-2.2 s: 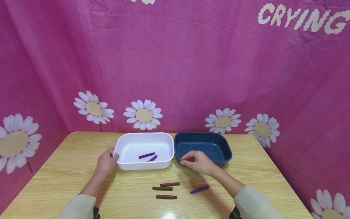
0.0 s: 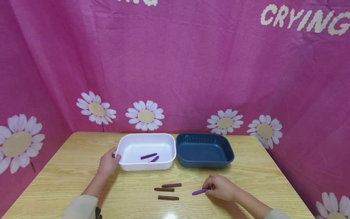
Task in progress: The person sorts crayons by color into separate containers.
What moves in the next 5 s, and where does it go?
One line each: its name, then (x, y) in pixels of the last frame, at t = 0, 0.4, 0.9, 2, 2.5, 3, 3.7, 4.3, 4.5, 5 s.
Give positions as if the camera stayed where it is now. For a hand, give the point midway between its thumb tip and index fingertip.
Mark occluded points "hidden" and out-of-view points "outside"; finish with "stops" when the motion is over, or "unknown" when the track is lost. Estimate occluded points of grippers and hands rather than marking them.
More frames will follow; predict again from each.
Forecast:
purple crayon: (201, 191) (201, 192) (202, 190) (199, 180) (198, 178) (195, 175) (190, 167) (185, 165) (182, 162) (177, 159)
right hand: (205, 188) (206, 188) (207, 186) (204, 178) (203, 176) (201, 173) (195, 166) (190, 164) (188, 161) (184, 158)

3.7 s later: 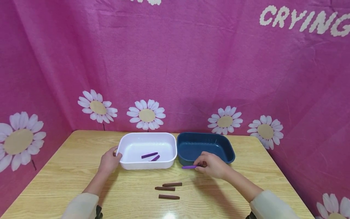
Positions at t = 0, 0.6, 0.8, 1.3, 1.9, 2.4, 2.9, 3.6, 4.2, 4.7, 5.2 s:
purple crayon: (191, 167) (186, 164) (183, 161) (178, 159) (175, 156) (174, 155) (171, 153) (167, 151) (162, 149) (159, 149) (154, 152)
right hand: (196, 166) (191, 163) (189, 160) (185, 158) (182, 155) (181, 155) (178, 152) (175, 150) (169, 149) (166, 149) (162, 152)

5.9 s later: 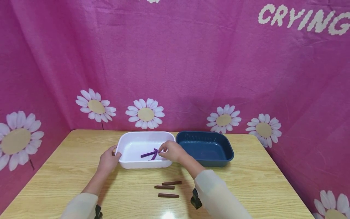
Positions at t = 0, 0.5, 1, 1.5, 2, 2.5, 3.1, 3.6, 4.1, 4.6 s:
right hand: (162, 151) (164, 150) (166, 149) (169, 151) (172, 157) (177, 167) (180, 178) stops

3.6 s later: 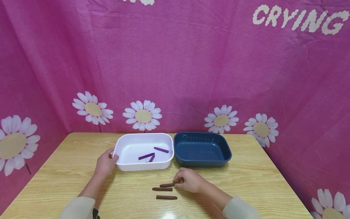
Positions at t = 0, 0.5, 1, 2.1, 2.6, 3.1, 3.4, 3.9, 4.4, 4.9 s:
brown crayon: (169, 185) (169, 185) (172, 184) (182, 176) (184, 173) (185, 168) (187, 165) (190, 161) (192, 157) (192, 154)
right hand: (177, 181) (176, 182) (179, 180) (187, 174) (190, 171) (191, 167) (192, 164) (194, 160) (197, 156) (198, 153)

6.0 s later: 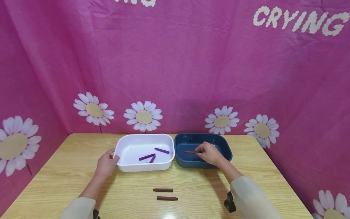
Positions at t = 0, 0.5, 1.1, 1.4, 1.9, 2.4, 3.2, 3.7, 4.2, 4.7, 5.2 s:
brown crayon: (191, 152) (190, 153) (189, 159) stops
right hand: (197, 152) (195, 152) (197, 153) (198, 152) (200, 152) (202, 152) (200, 153) (198, 154) (197, 156) (194, 160) (189, 167)

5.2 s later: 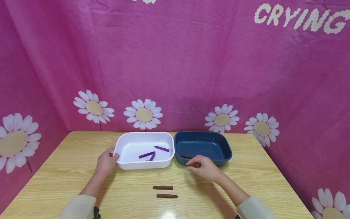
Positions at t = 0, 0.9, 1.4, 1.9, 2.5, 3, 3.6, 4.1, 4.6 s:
brown crayon: (163, 187) (163, 187) (163, 187) (163, 187) (163, 187) (163, 187) (167, 184) (172, 179) (176, 176)
right hand: (188, 165) (178, 176) (172, 181) (169, 184) (167, 186) (168, 185) (172, 181) (177, 178) (181, 174)

